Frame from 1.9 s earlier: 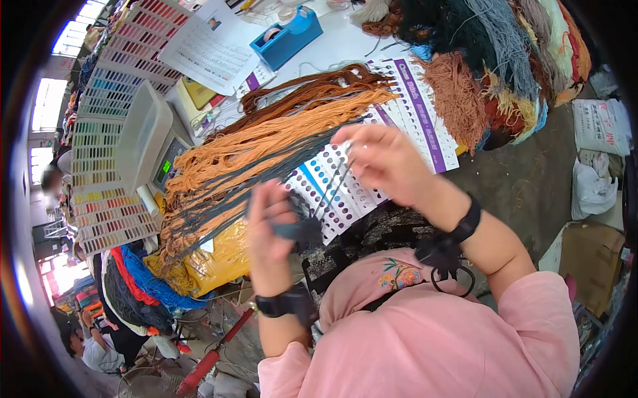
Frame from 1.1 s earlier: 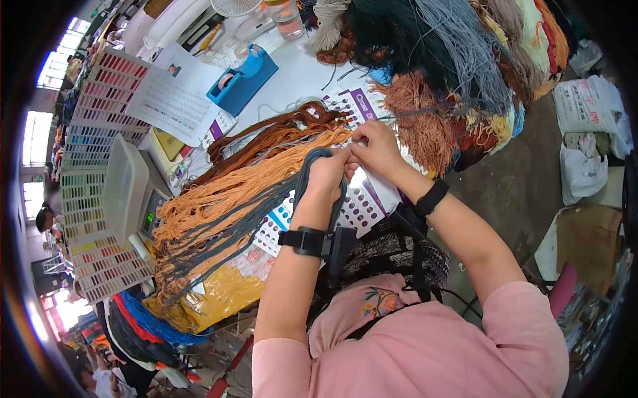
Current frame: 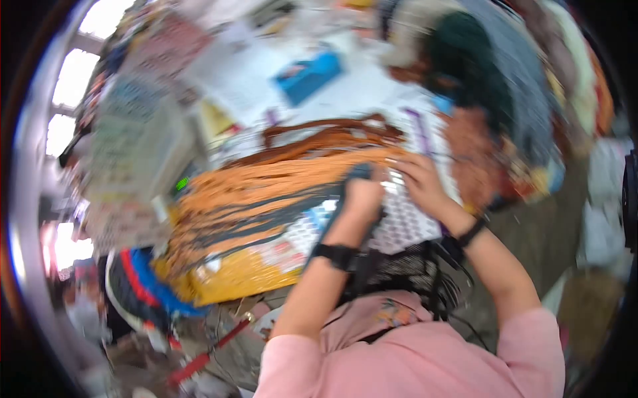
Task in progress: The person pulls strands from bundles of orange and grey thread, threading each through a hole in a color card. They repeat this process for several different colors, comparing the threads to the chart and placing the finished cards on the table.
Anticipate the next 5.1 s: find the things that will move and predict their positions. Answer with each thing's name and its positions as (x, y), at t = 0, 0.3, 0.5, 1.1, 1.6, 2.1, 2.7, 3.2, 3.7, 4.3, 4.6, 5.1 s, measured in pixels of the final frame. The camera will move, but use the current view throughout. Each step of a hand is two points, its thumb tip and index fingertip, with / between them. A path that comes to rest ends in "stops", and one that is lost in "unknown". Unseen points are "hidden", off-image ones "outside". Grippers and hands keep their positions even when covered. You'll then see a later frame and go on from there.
dark grey thread bundle: (357, 175) (356, 194) (359, 192) (355, 170) (244, 225) (270, 192) (265, 195) (254, 298) (315, 289) (303, 290) stops
left hand: (382, 171)/(383, 176) (362, 168)/(369, 166) (363, 168)/(371, 162) (385, 167)/(383, 171) (208, 182)/(209, 187) (288, 177)/(287, 175) (273, 168)/(269, 167) (230, 272)/(242, 263) (300, 269)/(336, 253) (314, 278)/(331, 267) (321, 281)/(332, 266) (322, 277)/(327, 269)
right hand: (406, 176)/(398, 165) (408, 170)/(404, 166) (408, 170)/(406, 164) (403, 175)/(405, 158) (397, 181)/(400, 152) (404, 175)/(397, 153) (410, 170)/(400, 149) (407, 174)/(405, 167) (340, 276)/(338, 280) (345, 279)/(340, 283) (344, 278)/(339, 281) (338, 281)/(337, 284)

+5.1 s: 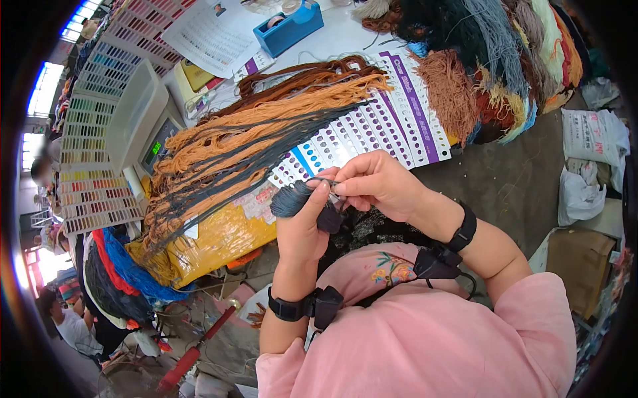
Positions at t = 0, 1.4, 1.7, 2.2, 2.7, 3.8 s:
dark grey thread bundle: (301, 203) (365, 94) (360, 94) (353, 97) (329, 137) (326, 156)
left hand: (322, 185)/(326, 177) (395, 102)/(395, 104) (389, 100)/(390, 105) (369, 90)/(371, 89) (311, 90)/(311, 101) (337, 131)/(354, 131)
right hand: (341, 187)/(340, 191) (401, 94)/(405, 92) (398, 93)/(401, 85) (400, 102)/(398, 93) (401, 102)/(396, 84) (371, 138)/(364, 141)

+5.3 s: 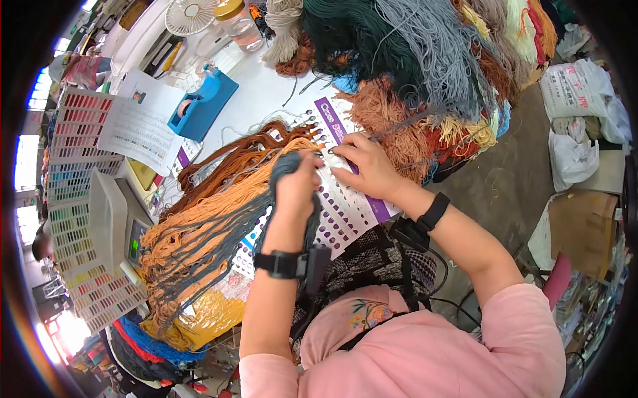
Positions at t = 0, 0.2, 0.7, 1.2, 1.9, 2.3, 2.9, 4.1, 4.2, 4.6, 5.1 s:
dark grey thread bundle: (287, 167) (285, 180) (249, 234) (279, 178) (277, 180) (277, 178) (248, 227) (197, 260) (199, 272) (280, 164) (270, 165)
left hand: (310, 154)/(314, 155) (299, 157)/(308, 143) (222, 203)/(231, 201) (310, 175)/(306, 171) (309, 175)/(301, 174) (306, 169)/(303, 172) (224, 195)/(223, 190) (144, 238)/(148, 238) (147, 241)/(150, 238) (311, 168)/(305, 160) (294, 170)/(291, 164)
right hand: (341, 169)/(338, 152) (345, 157)/(338, 150) (335, 174)/(331, 144) (339, 180)/(331, 147) (339, 176)/(332, 147) stops

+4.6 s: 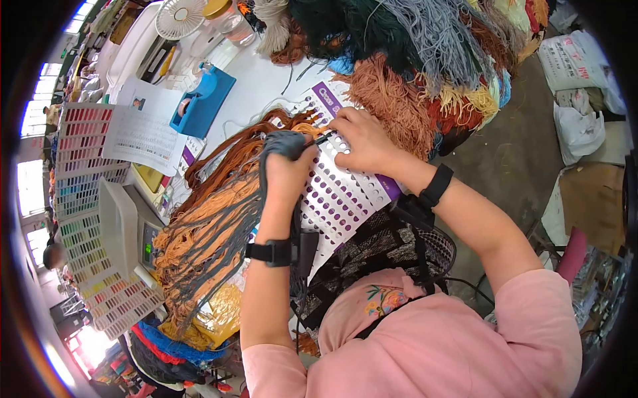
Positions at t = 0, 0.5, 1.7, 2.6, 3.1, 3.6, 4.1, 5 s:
dark grey thread bundle: (282, 149) (273, 152) (257, 372) outside (280, 386) outside (595, 291) outside
left hand: (313, 150)/(307, 142) (297, 154)/(294, 149) (263, 392)/(259, 384) outside/(255, 396) (260, 377)/(272, 363) outside (355, 368)/(361, 351) (285, 328)/(288, 320)
right hand: (342, 155)/(334, 124) (342, 156)/(334, 125) (272, 272)/(257, 262) outside/(284, 397) (316, 371)/(302, 374) (385, 361)/(352, 358) (617, 241)/(616, 218) outside

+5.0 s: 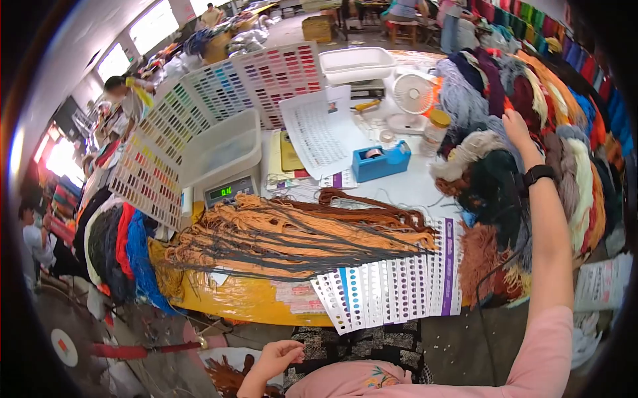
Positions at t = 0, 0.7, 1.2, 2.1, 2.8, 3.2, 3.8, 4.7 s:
light blue-grey thread skein: (510, 144) (553, 175) (241, 371) (287, 362) (227, 355) (235, 361) (165, 351) (204, 337)
left hand: (298, 349)/(302, 346) (309, 354)/(314, 349) (246, 380)/(233, 359) (268, 373)/(268, 357) (177, 325)/(183, 321) (225, 362)/(221, 354) (97, 319)/(112, 301) (203, 327)/(225, 333)
right hand: (505, 118)/(506, 116) (564, 163)/(556, 156) (264, 393)/(255, 390) (295, 384)/(307, 381) (305, 379)/(286, 361) (235, 377)/(226, 354) (205, 366)/(214, 362) (298, 329)/(299, 329)

